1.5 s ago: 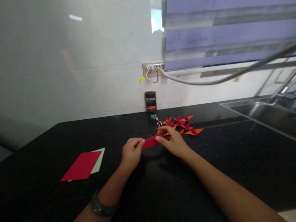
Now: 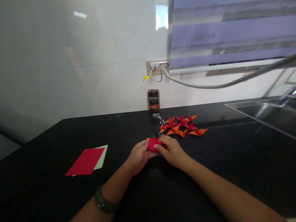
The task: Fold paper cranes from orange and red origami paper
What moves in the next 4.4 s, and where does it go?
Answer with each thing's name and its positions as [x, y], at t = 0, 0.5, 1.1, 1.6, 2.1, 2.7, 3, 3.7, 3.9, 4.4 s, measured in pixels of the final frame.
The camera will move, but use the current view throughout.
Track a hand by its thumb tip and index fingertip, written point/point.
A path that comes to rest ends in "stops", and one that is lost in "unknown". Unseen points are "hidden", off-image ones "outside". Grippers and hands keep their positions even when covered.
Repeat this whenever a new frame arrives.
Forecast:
left hand: [151, 140]/[156, 141] [155, 148]/[157, 138] [157, 144]/[162, 142] [155, 142]/[159, 142] [156, 143]/[159, 142] [155, 146]/[156, 147] [157, 151]/[158, 155] [157, 145]/[156, 149] [155, 145]/[155, 149] [155, 144]/[154, 147]
right hand: [156, 144]/[159, 150] [155, 146]/[158, 150] [156, 144]/[160, 150] [158, 141]/[160, 144] [158, 140]/[160, 142] [161, 141]/[161, 144] [158, 144]/[158, 147] [156, 143]/[156, 146] [156, 143]/[159, 147] [158, 142]/[160, 147]

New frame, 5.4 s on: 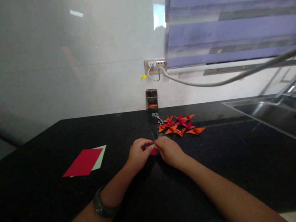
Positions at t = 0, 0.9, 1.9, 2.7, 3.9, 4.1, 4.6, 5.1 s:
folded red origami paper: [152, 150] [158, 140] [150, 146] [152, 147] [152, 150] [156, 151] [157, 152] [155, 155]
left hand: [153, 146]/[153, 143] [147, 141]/[149, 140] [149, 141]/[150, 144] [150, 139]/[152, 145] [152, 141]/[153, 147] [154, 143]/[155, 151] [156, 148]/[157, 144] [156, 148]/[157, 148]
right hand: [157, 146]/[156, 150] [163, 135]/[161, 138] [155, 144]/[157, 151] [155, 138]/[153, 144] [155, 143]/[152, 140] stops

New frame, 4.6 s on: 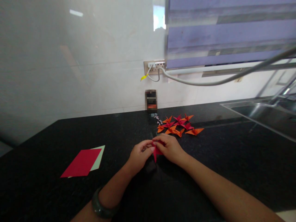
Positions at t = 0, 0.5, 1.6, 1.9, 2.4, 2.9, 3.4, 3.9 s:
folded red origami paper: [156, 152] [154, 155] [149, 155] [151, 154] [150, 154] [148, 153] [149, 154] [150, 151]
left hand: [155, 148]/[156, 144] [155, 149]/[156, 148] [152, 143]/[153, 146] [153, 145]/[154, 147] [151, 145]/[151, 146] [150, 143]/[150, 145] stops
right hand: [155, 142]/[152, 143] [154, 144]/[152, 141] [157, 149]/[147, 149] [156, 142]/[149, 140] [153, 151]/[146, 149] [155, 149]/[148, 148] [155, 151]/[148, 150] [153, 148]/[157, 151]

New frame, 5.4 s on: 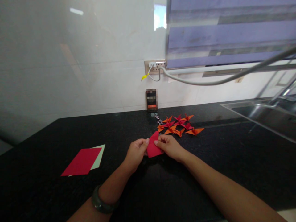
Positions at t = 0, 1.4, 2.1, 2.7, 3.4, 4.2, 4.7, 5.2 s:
left hand: [151, 140]/[151, 146] [156, 147]/[154, 145] [157, 150]/[156, 148] [158, 152]/[157, 150] [155, 145]/[154, 149] [150, 139]/[152, 147] [152, 143]/[151, 147] [155, 145]/[152, 147]

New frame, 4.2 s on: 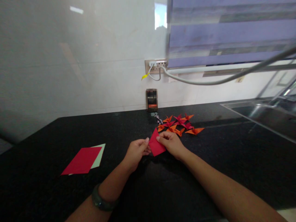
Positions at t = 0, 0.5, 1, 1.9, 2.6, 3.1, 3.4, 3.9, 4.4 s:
folded red origami paper: [156, 144] [155, 145] [154, 147] [156, 152] [155, 146] [150, 142] [153, 144] [154, 144] [148, 148]
left hand: [151, 139]/[152, 146] [152, 142]/[151, 146] [155, 144]/[152, 146] [156, 148]/[154, 151] [152, 141]/[153, 144] stops
right hand: [156, 138]/[159, 142] [155, 140]/[159, 144] [153, 143]/[155, 144] [157, 135]/[157, 136] [155, 138]/[158, 144] [156, 147]/[147, 149] [158, 135]/[158, 130] [156, 138]/[156, 139] [156, 145]/[148, 145]

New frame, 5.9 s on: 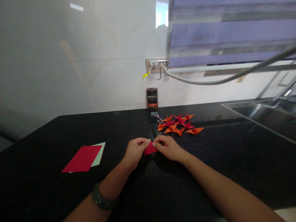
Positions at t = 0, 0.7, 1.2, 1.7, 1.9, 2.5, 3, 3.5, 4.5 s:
folded red origami paper: [150, 149] [152, 151] [150, 145] [153, 145] [156, 142] [153, 140] [153, 141] [154, 139] [158, 144]
left hand: [152, 141]/[151, 143] [153, 143]/[152, 144] [147, 138]/[146, 139] [149, 138]/[148, 139] [151, 140]/[150, 141] [150, 138]/[149, 143] [150, 138]/[150, 143] [149, 138]/[148, 142] [154, 141]/[153, 151]
right hand: [154, 144]/[155, 148] [158, 144]/[157, 148] [162, 139]/[161, 142] [151, 143]/[156, 146] [154, 138]/[159, 143] [155, 139]/[154, 140] [154, 141]/[155, 142] [156, 138]/[155, 140] [157, 145]/[155, 146]

